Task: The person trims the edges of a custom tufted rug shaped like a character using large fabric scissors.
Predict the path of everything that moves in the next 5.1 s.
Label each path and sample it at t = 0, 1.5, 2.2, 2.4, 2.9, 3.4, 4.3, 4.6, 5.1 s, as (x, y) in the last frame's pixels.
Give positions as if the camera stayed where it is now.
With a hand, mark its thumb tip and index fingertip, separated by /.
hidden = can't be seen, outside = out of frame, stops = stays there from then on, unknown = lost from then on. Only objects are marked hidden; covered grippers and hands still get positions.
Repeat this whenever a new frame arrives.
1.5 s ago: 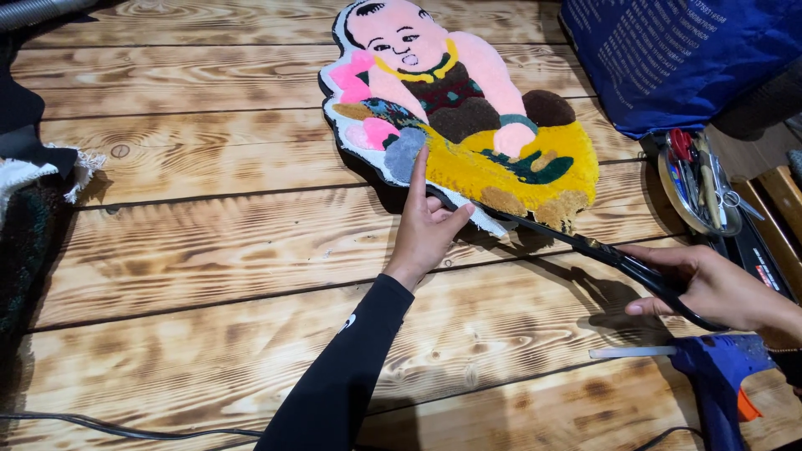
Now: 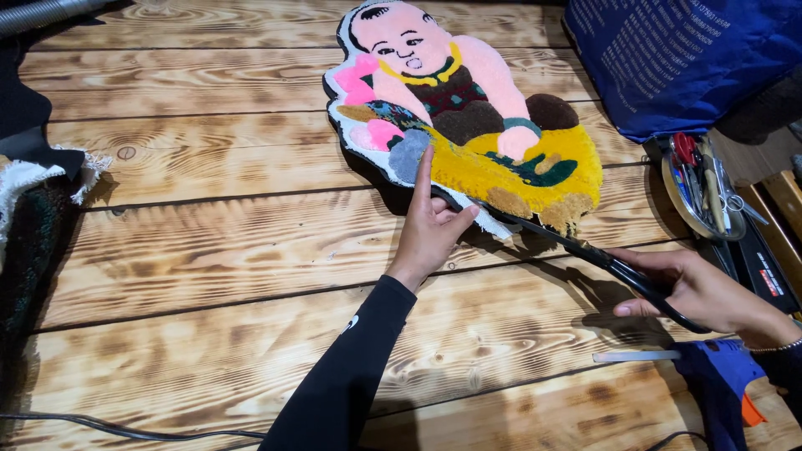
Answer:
large black fabric scissors: (597, 257) (588, 254) (582, 260) (580, 257) (580, 255) (575, 257) (564, 271) (563, 270) (567, 276)
left hand: (474, 210)/(427, 147) (465, 207)/(407, 148) (453, 200)/(405, 149) (454, 200)/(406, 149) (457, 202)/(409, 148) (457, 201)/(410, 145) (462, 202)/(415, 147) (462, 202)/(414, 147) (452, 194)/(420, 152)
right hand: (613, 310)/(604, 255) (609, 315)/(596, 247) (607, 320)/(598, 258) (603, 319)/(594, 258) (602, 316)/(597, 258) (595, 319)/(587, 256) (589, 334)/(578, 277) (582, 328)/(579, 281) (595, 345)/(586, 286)

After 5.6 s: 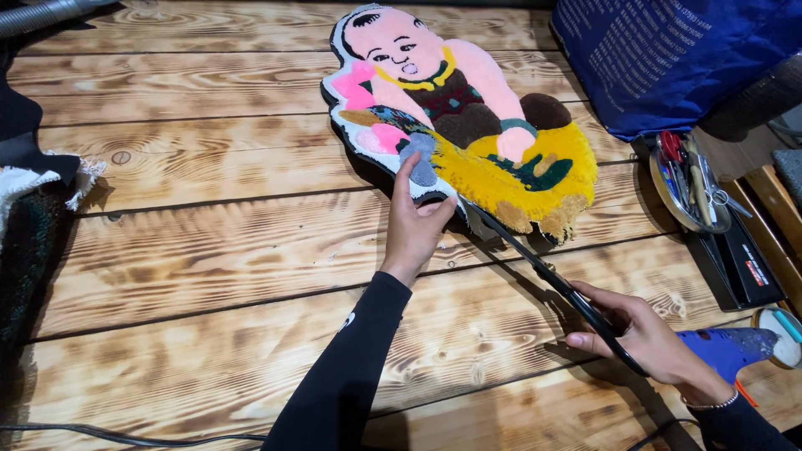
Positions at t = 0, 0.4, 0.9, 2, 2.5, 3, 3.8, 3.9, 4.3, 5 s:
large black fabric scissors: (550, 277) (549, 278) (552, 279) (551, 279) (546, 282) (542, 286) (544, 293) (544, 292) (536, 296) (536, 301)
left hand: (453, 199)/(420, 154) (458, 199)/(422, 153) (458, 200)/(424, 151) (457, 204)/(426, 154) (458, 203)/(427, 153) (454, 197)/(435, 159) (454, 201)/(436, 162) (454, 202)/(436, 163) (456, 203)/(440, 163) (457, 204)/(443, 167)
right hand: (566, 340)/(569, 285) (563, 340)/(568, 290) (569, 336)/(564, 292) (572, 339)/(563, 287) (561, 338)/(557, 298) (565, 349)/(556, 305) (564, 352)/(558, 312) (562, 352)/(557, 311) (550, 350)/(545, 312) (550, 358)/(543, 317)

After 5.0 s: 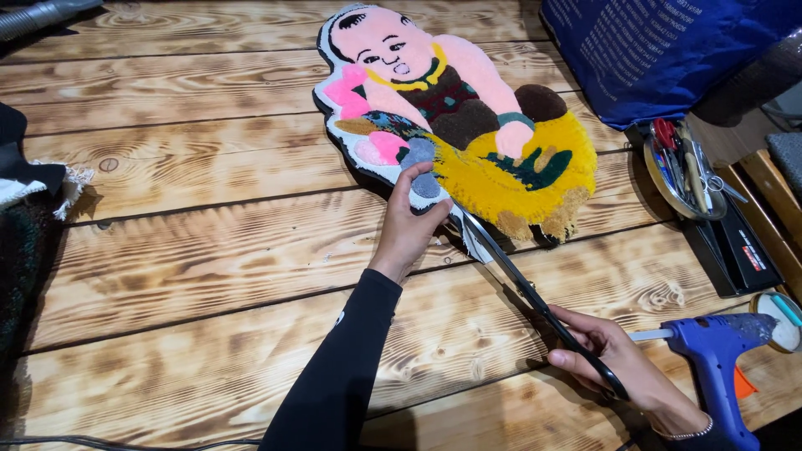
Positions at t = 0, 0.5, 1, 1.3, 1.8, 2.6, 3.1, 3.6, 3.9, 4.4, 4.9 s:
large black fabric scissors: (533, 296) (531, 293) (531, 291) (531, 291) (530, 292) (526, 289) (522, 289) (522, 289) (534, 297) (546, 354) (593, 319)
left hand: (450, 201)/(435, 163) (445, 197)/(429, 164) (446, 201)/(431, 166) (448, 201)/(432, 165) (446, 203)/(432, 166) (446, 204)/(433, 166) (448, 204)/(436, 166) (445, 204)/(432, 166) (453, 207)/(440, 171) (436, 190)/(393, 162) (421, 148)/(432, 159)
right hand: (548, 353)/(541, 311) (547, 347)/(541, 308) (546, 345)/(536, 306) (542, 344)/(532, 311) (548, 349)/(538, 307) (540, 340)/(529, 301) (538, 339)/(521, 304) (532, 341)/(521, 319) (555, 357)/(540, 312) (587, 435)/(553, 376) (607, 386)/(580, 331)

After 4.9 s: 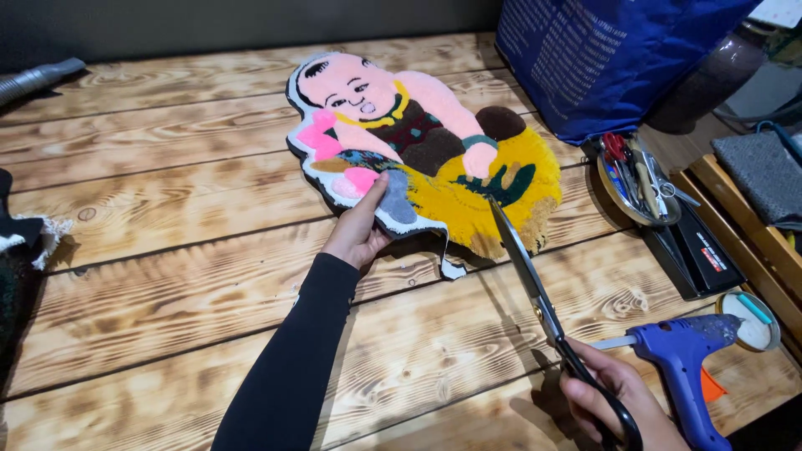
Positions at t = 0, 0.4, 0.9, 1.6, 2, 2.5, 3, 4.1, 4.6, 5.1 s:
tufted rug shaped like a baby: (426, 155) (427, 180) (370, 205) (377, 180) (374, 170) (369, 164) (366, 161) (361, 165) stops
large black fabric scissors: (551, 326) (560, 299) (532, 349) (559, 379) (549, 344) (535, 329) (526, 323) (516, 317) (517, 326) (522, 321)
left hand: (381, 177)/(395, 185) (372, 212)/(378, 209) (340, 263)/(347, 253) (434, 247)/(433, 242) (431, 227)/(432, 229) (425, 223)/(429, 222) (422, 222)/(426, 226) (402, 229)/(412, 218) (397, 237)/(406, 224) (398, 241)/(406, 228)
right hand: (564, 390)/(544, 338) (561, 338)/(548, 335) (564, 421)/(536, 366) outside/(565, 403) (579, 420)/(553, 361) (565, 406)/(539, 344) (554, 393)/(527, 346) (551, 386)/(516, 341) (564, 397)/(525, 340) (564, 388)/(527, 334)

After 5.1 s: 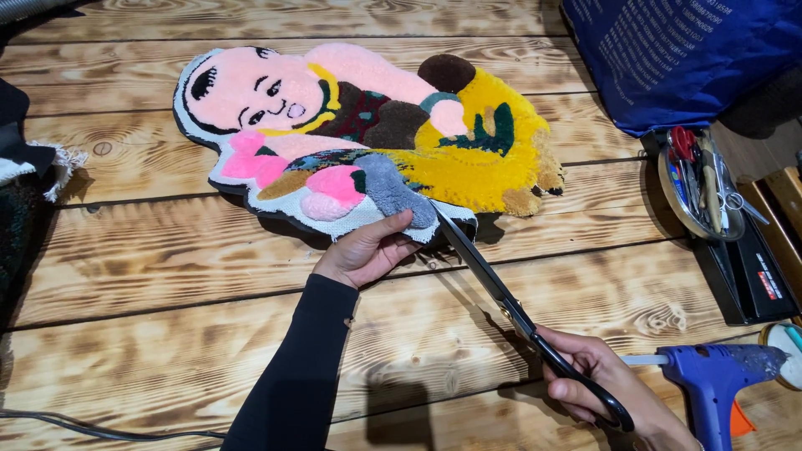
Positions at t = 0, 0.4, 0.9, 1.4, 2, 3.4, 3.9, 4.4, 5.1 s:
tufted rug shaped like a baby: (371, 134) (368, 134) (366, 135) (365, 137) (357, 138) (351, 148) (351, 148) (351, 148) (379, 162)
large black fabric scissors: (519, 316) (524, 314) (524, 311) (530, 314) (484, 193) (359, 132) (317, 156) (385, 177) (489, 195)
black and white strip of backing fabric: hidden hidden hidden hidden (447, 258) (364, 248) outside outside outside
left hand: (402, 214)/(413, 202) (401, 217)/(412, 203) (401, 216)/(412, 207) (396, 218)/(407, 210) (379, 219)/(389, 206) (358, 221)/(367, 219) outside (101, 184)/(83, 193) (343, 241)/(286, 227)
right hand: (549, 390)/(522, 329) (545, 383)/(524, 325) (545, 378)/(522, 323) (576, 400)/(542, 330) (476, 260)/(486, 210) (344, 197)/(354, 160) (313, 212)/(319, 178) (389, 230)/(394, 195) (515, 263)/(511, 209)

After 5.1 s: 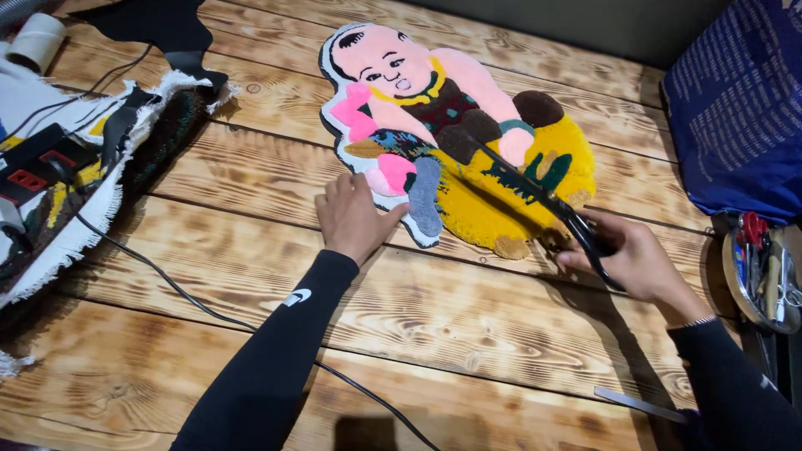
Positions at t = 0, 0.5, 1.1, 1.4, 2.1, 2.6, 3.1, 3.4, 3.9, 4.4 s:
tufted rug shaped like a baby: (461, 142) (468, 136) (500, 197) (501, 208) (494, 214) (496, 217) (496, 215) (495, 215) (497, 214) (509, 211)
large black fabric scissors: (551, 203) (509, 163) (503, 232) (498, 241) (537, 317) (540, 306) (540, 301) (540, 298) (542, 304) (552, 328)
left hand: (408, 209)/(363, 185) (405, 200)/(363, 161) (395, 212)/(367, 202) (384, 231)/(374, 230) (393, 245)/(390, 220) (397, 245)/(394, 219) (399, 246)/(396, 216) (399, 246)/(397, 217) (405, 243)/(402, 214) (426, 241)/(423, 211)
right hand: (562, 270)/(570, 222) (510, 209)/(529, 168) (513, 285)/(516, 244) (512, 298)/(514, 258) (571, 374)/(547, 322) (570, 364)/(549, 309) (561, 360)/(543, 297) (562, 357)/(546, 294) (559, 371)/(553, 304) (566, 394)/(562, 335)

